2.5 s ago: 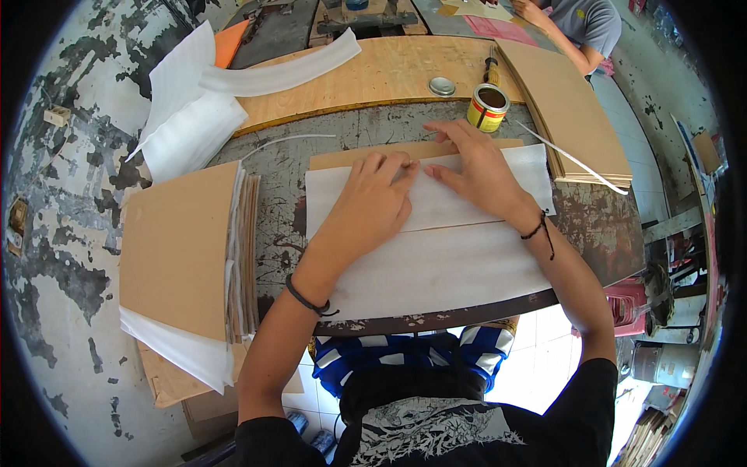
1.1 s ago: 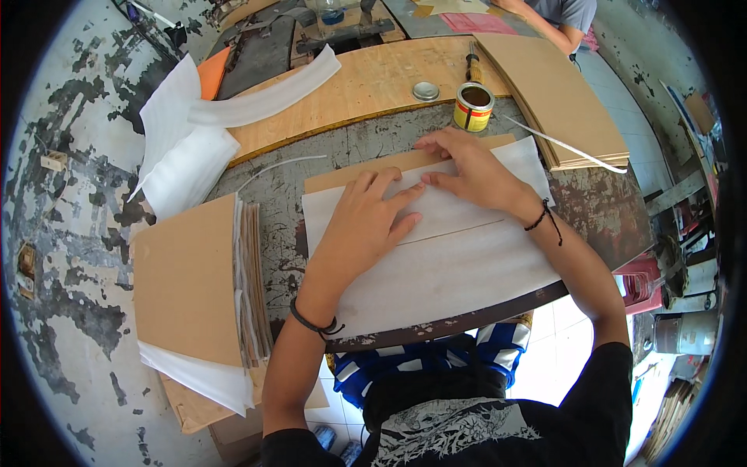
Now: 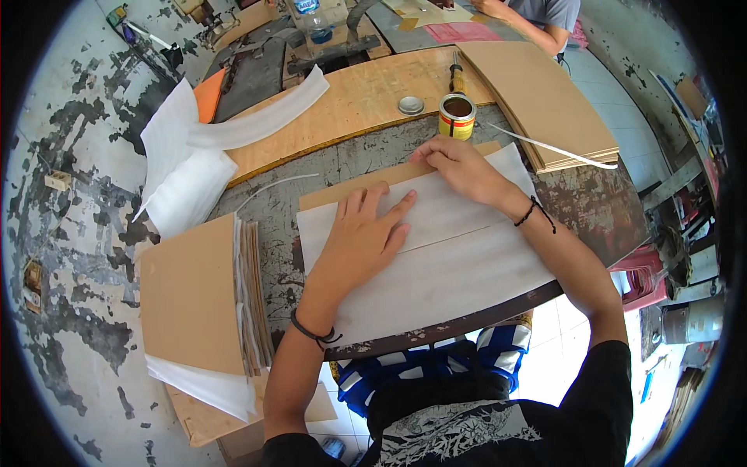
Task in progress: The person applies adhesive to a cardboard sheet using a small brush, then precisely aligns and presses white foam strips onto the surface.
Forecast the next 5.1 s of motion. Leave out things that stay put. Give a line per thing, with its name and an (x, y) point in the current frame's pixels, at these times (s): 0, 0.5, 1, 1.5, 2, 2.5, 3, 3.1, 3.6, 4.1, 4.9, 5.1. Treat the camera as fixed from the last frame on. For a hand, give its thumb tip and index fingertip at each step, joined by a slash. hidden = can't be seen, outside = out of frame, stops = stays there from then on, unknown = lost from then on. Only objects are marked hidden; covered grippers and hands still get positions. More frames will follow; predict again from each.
left hand: (405, 229)/(414, 194) (402, 228)/(408, 187) (414, 234)/(417, 192) (419, 247)/(419, 201) stops
right hand: (429, 155)/(417, 159) (441, 148)/(427, 145) (491, 107)/(475, 98) (473, 116)/(462, 106) (476, 116)/(466, 104) (478, 117)/(467, 105) (479, 112)/(469, 101) (482, 105)/(474, 94) (501, 185)/(480, 134) (510, 204)/(479, 143) (439, 180)/(428, 179) (441, 177)/(428, 177)

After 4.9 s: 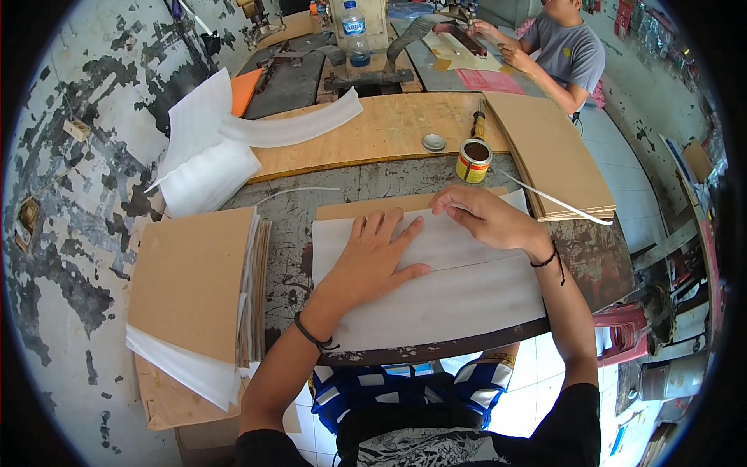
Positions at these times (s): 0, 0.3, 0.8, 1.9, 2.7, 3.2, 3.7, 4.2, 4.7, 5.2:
cardboard sheet covered with white foam strips: (427, 270) (427, 270) (427, 270) (427, 270) (427, 270) (427, 270) (427, 270) (432, 272) (420, 267) (403, 272)
left hand: (426, 270)/(418, 219) (426, 270)/(420, 219) (415, 260)/(418, 224) (419, 260)/(417, 223) (422, 286)/(415, 226) (419, 288)/(413, 229) (436, 355)/(442, 288) (445, 358)/(456, 310) (404, 349)/(424, 318) (376, 360)/(375, 319)
right hand: (448, 214)/(438, 211) (450, 212)/(438, 210) (450, 204)/(441, 209) (433, 227)/(425, 198) (425, 224)/(423, 188) (430, 234)/(423, 185) (427, 235)/(421, 175) (429, 235)/(421, 181) (453, 235)/(441, 183) (457, 253)/(442, 190)

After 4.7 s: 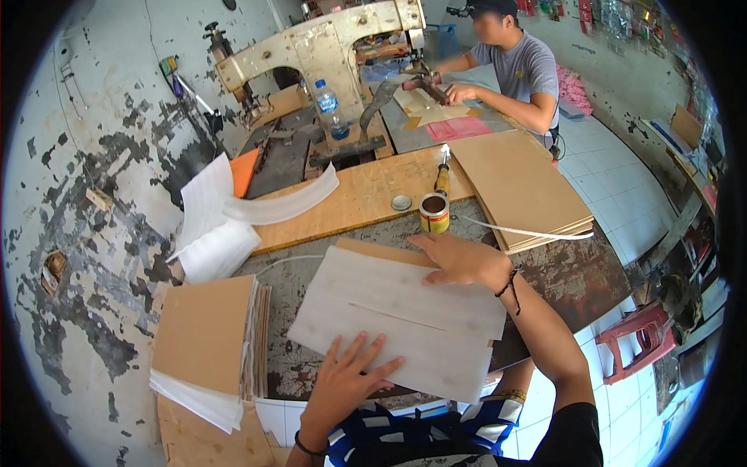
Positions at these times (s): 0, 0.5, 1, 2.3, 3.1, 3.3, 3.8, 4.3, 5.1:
cardboard sheet covered with white foam strips: (399, 315) (383, 322) (384, 333) (385, 332) (367, 331) (362, 332) (362, 338) (359, 339) (363, 306)
left hand: (391, 388)/(404, 360) (364, 398)/(360, 363) (347, 368)/(317, 329) (417, 424)/(426, 406) (363, 419)/(367, 397) (324, 412)/(321, 397) (320, 407)/(339, 418) (319, 408)/(325, 395) (331, 374)/(324, 352)
right hand: (427, 284)/(411, 239) (431, 299)/(411, 245) (423, 308)/(404, 254) (422, 309)/(404, 256) (407, 289)/(406, 253) (403, 288)/(401, 254) (401, 286)/(399, 257) (402, 287)/(400, 257) (401, 258)/(408, 219)

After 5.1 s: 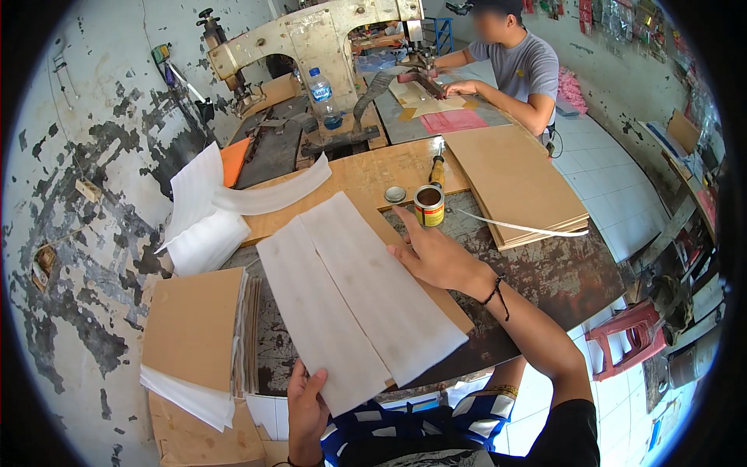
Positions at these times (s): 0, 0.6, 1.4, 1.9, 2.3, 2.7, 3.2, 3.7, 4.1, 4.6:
left hand: (323, 369)/(316, 346) (311, 392)/(300, 366) (343, 409)/(326, 378) (333, 398)/(314, 370) (340, 398)/(323, 372) (334, 406)/(329, 387) (334, 415)/(328, 397) (320, 412)/(325, 393) (364, 387)/(363, 351) (373, 381)/(366, 326)
right hand: (394, 250)/(402, 211) (398, 256)/(401, 217) (402, 263)/(397, 240) (401, 262)/(396, 238) (400, 262)/(395, 239) (401, 263)/(396, 240) (406, 262)/(399, 239) (406, 268)/(399, 242) (409, 271)/(400, 240) (402, 277)/(393, 241)

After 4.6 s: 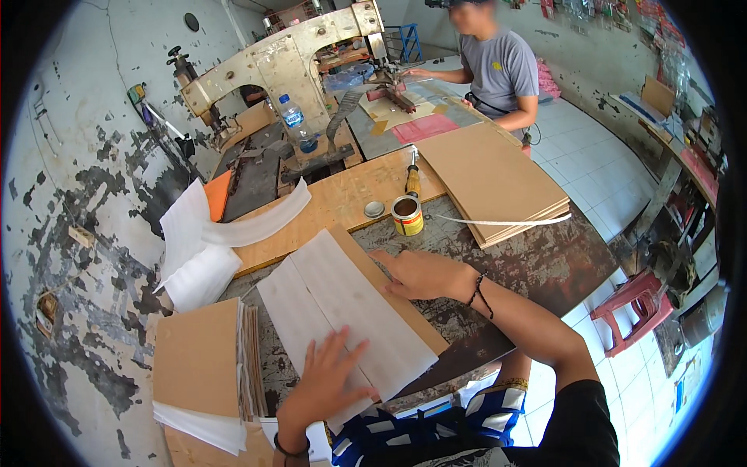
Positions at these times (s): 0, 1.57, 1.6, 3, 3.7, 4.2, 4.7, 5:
cardboard sheet covered with white foam strips: (347, 318) (354, 332) (353, 332) (357, 343) (351, 341) stops
left hand: (377, 390)/(363, 339) (342, 255)/(333, 241) (344, 256)/(336, 241) (364, 259)/(346, 236) (349, 251)/(341, 230) (327, 313)/(330, 249) (342, 326)/(336, 268) (341, 331)/(338, 265)
right hand: (391, 287)/(379, 255) (387, 280)/(379, 261) (390, 281)/(380, 263) (392, 382)/(358, 358) (392, 404)/(348, 385) (388, 402)/(345, 375) (387, 390)/(351, 366) (382, 386)/(348, 362)

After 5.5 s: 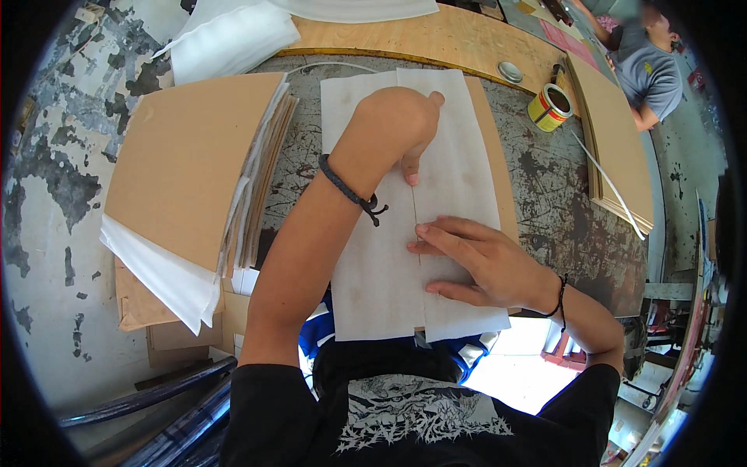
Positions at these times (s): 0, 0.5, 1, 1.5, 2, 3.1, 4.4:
left hand: (402, 179)/(429, 95) (402, 177)/(429, 98) (418, 172)/(423, 112) (466, 129)/(448, 87) stops
right hand: (431, 291)/(412, 230) (432, 290)/(415, 229) (447, 263)/(428, 220) (544, 115)/(562, 94) (529, 120)/(547, 103) (577, 91)/(565, 87) (610, 89)/(579, 77)

